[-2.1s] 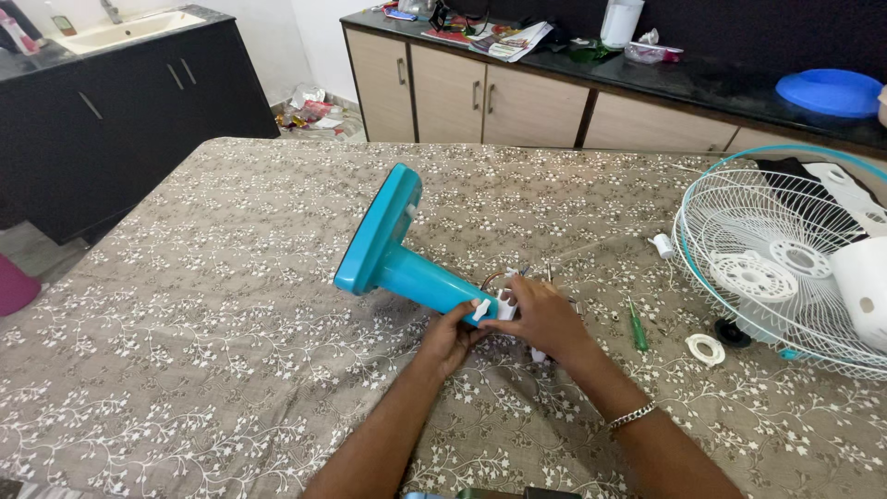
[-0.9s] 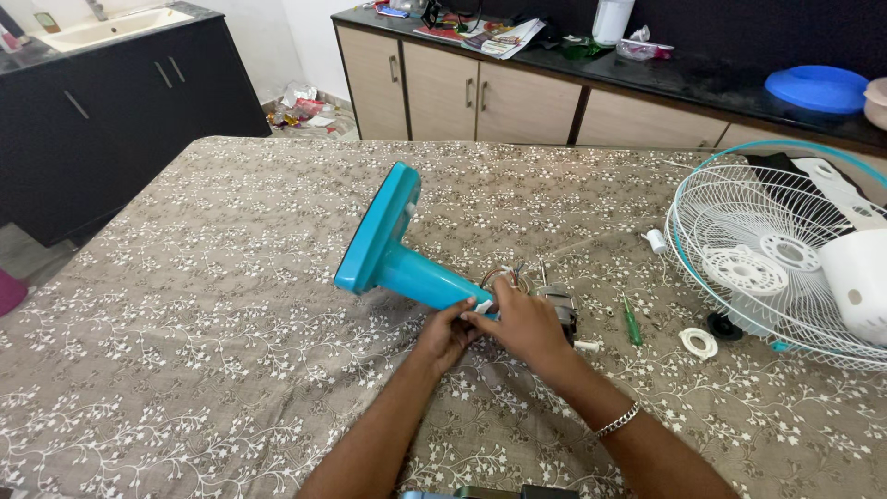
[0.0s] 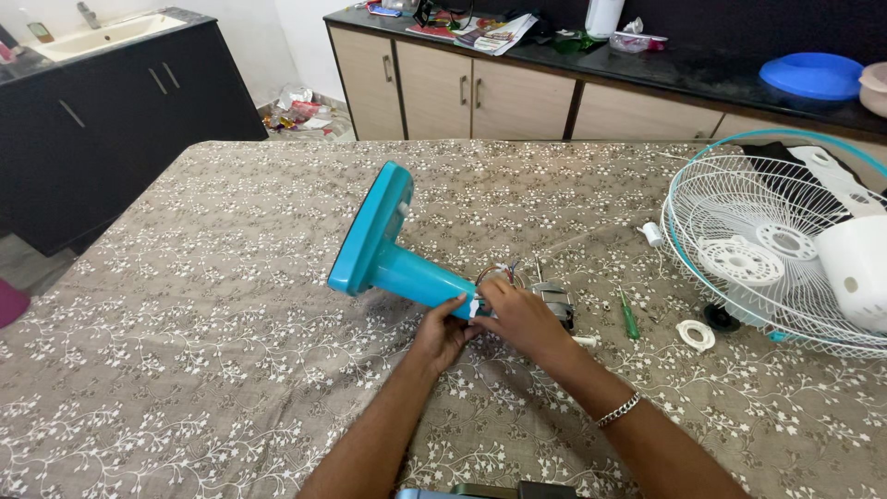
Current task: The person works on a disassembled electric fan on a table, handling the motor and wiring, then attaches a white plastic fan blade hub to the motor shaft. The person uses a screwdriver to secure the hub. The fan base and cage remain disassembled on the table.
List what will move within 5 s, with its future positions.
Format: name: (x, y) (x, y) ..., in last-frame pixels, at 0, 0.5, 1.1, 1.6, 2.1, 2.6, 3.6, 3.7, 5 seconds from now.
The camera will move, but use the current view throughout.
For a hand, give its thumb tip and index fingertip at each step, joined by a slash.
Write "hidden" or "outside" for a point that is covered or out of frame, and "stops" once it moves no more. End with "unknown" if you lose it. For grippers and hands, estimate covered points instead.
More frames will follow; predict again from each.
metal fan motor with wires: (557, 306) (546, 322) (539, 323) (539, 323) (539, 323) (541, 322) (555, 309) stops
right hand: (472, 322)/(484, 298) (486, 326)/(507, 279) (496, 317)/(513, 282) (496, 316)/(510, 287) (498, 315)/(505, 282) (507, 307)/(498, 289) (477, 314)/(487, 302) (476, 313)/(484, 304) (498, 323)/(486, 297)

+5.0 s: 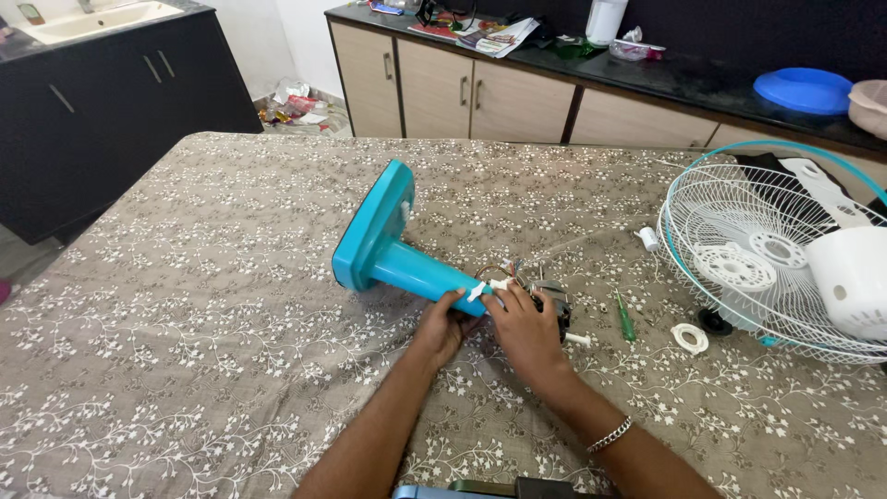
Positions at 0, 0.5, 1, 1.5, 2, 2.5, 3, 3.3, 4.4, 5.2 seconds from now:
teal fan base and stand: (394, 259) (395, 257) (435, 192) (376, 239) (366, 296) (363, 274) (362, 271) (363, 270) (368, 263) (379, 246)
metal fan motor with wires: (553, 312) (562, 312) (528, 306) (508, 360) (526, 348) (521, 342) (521, 342) (523, 341) (525, 343) (516, 348)
left hand: (460, 290)/(465, 286) (475, 300)/(478, 296) (497, 267)/(466, 234) (466, 285)/(470, 252) (485, 300)/(488, 290) (480, 288)/(476, 281) (454, 277)/(469, 284) (462, 280)/(472, 295) (460, 284)/(467, 293) (464, 278)/(469, 283)
right hand: (497, 321)/(486, 294) (496, 314)/(504, 287) (507, 297)/(523, 262) (498, 298)/(490, 294) (492, 297)/(485, 297) (483, 283)/(480, 271) (480, 284)/(491, 272) (512, 346)/(536, 280) (542, 339)/(541, 308) (589, 305)/(585, 299)

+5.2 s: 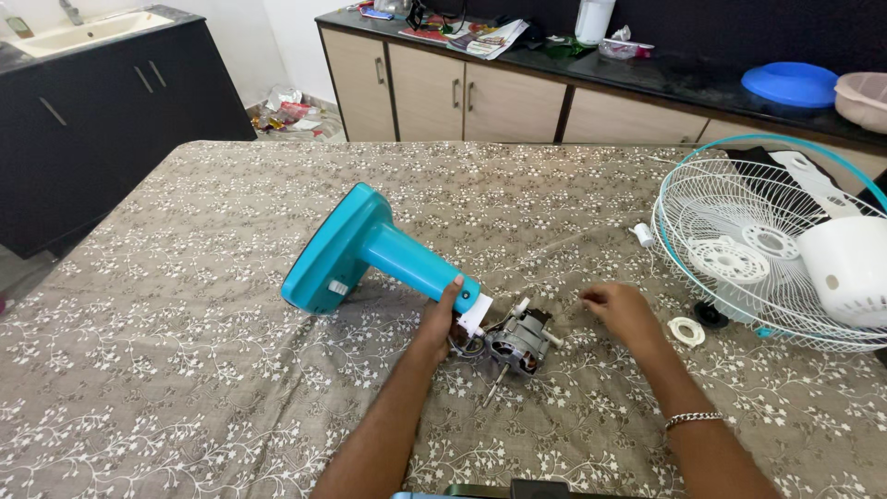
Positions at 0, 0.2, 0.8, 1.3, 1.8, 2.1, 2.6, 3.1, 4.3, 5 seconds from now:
left hand: (458, 279)/(464, 284) (444, 278)/(457, 283) stops
right hand: (583, 303)/(579, 297) (535, 291)/(531, 282) (468, 300)/(465, 289) (462, 306)/(465, 297) (464, 306)/(465, 295) (461, 308)/(466, 290) (463, 311)/(466, 290) (459, 305)/(461, 276) (460, 304)/(467, 270) (458, 300)/(468, 264)

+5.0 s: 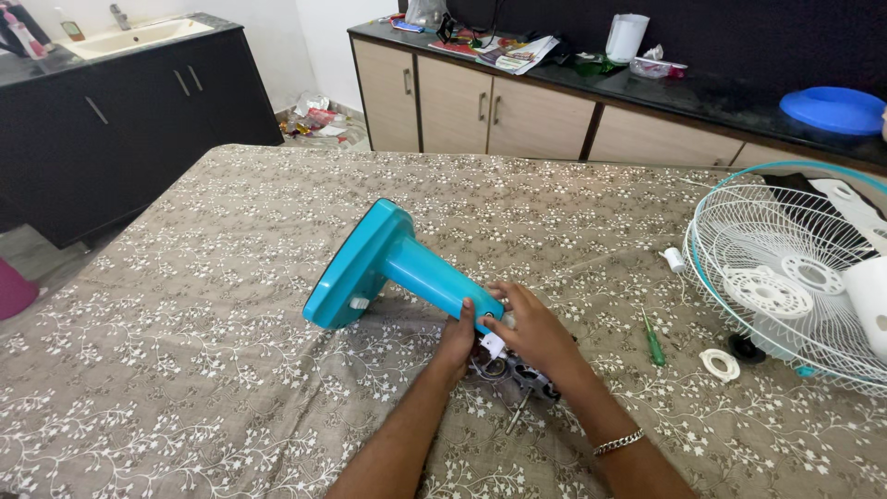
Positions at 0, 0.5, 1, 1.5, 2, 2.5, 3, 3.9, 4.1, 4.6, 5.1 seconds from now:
teal fan base and stand: (395, 263) (396, 261) (395, 263) (395, 263) (395, 261) (394, 263) (396, 257) (403, 257) (406, 256) (407, 253) (413, 251)
left hand: (463, 298)/(481, 297) (471, 296)/(486, 302) (472, 299)/(494, 302) (472, 299)/(487, 304) (468, 296)/(488, 302) (466, 298)/(479, 305) (486, 303)/(483, 309) (494, 310)/(481, 311) stops
right hand: (480, 321)/(492, 283) (481, 325)/(495, 285) (481, 327)/(491, 283) (484, 329)/(483, 283) (481, 326)/(479, 283) (533, 284)/(537, 286) (536, 342)/(536, 335) (538, 354)/(555, 352) (537, 352)/(557, 351) (541, 351)/(552, 354) (537, 356)/(559, 356)

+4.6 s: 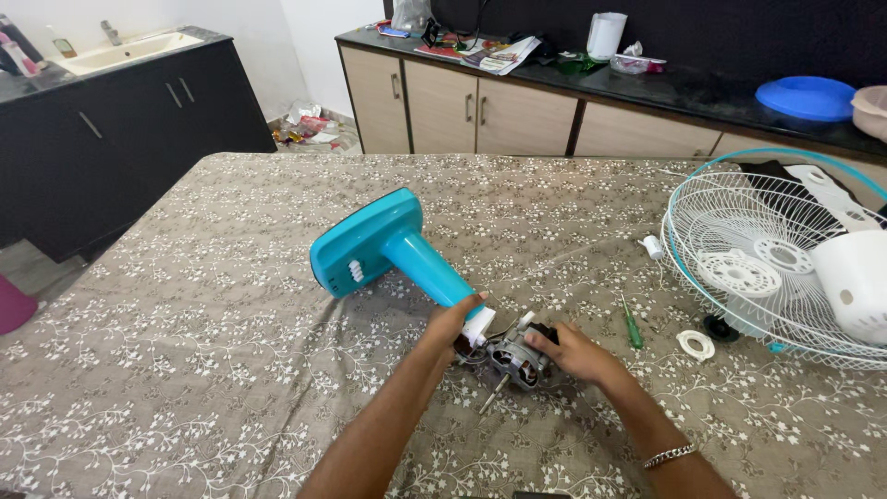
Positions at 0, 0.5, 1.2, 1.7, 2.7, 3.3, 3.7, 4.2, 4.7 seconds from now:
teal fan base and stand: (396, 248) (402, 247) (386, 251) (378, 250) (390, 286) (385, 297) (390, 291) (388, 294) (392, 264)
metal fan motor with wires: (521, 356) (520, 359) (516, 365) (526, 332) (543, 318) (541, 334) (545, 347) (539, 332) (539, 332)
left hand: (485, 294)/(477, 300) (486, 299)/(475, 304) (471, 291)/(463, 297) (458, 273)/(461, 276) (461, 296)/(466, 292) (456, 289)/(458, 292) (465, 293)/(466, 292) (473, 294)/(468, 289) (467, 296)/(475, 301)
right hand: (530, 337)/(542, 342) (527, 343)/(550, 343) (530, 348)/(540, 333) (534, 331)/(547, 292) (534, 349)/(540, 330) (577, 320)/(582, 313) (546, 334)/(554, 325) (613, 309)/(631, 292) (481, 329)/(481, 293)

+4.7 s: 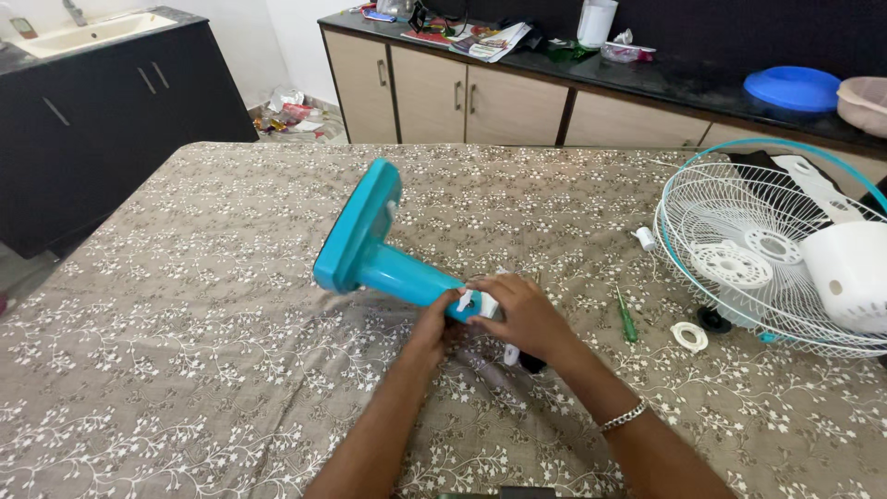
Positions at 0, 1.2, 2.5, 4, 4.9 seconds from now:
metal fan motor with wires: (529, 355) (529, 355) (532, 331) stops
left hand: (457, 291)/(465, 296) (436, 291)/(445, 293) stops
right hand: (472, 326)/(472, 289) (452, 308)/(459, 294) (560, 351)/(568, 333) (560, 354)/(554, 359) (561, 362)/(553, 361)

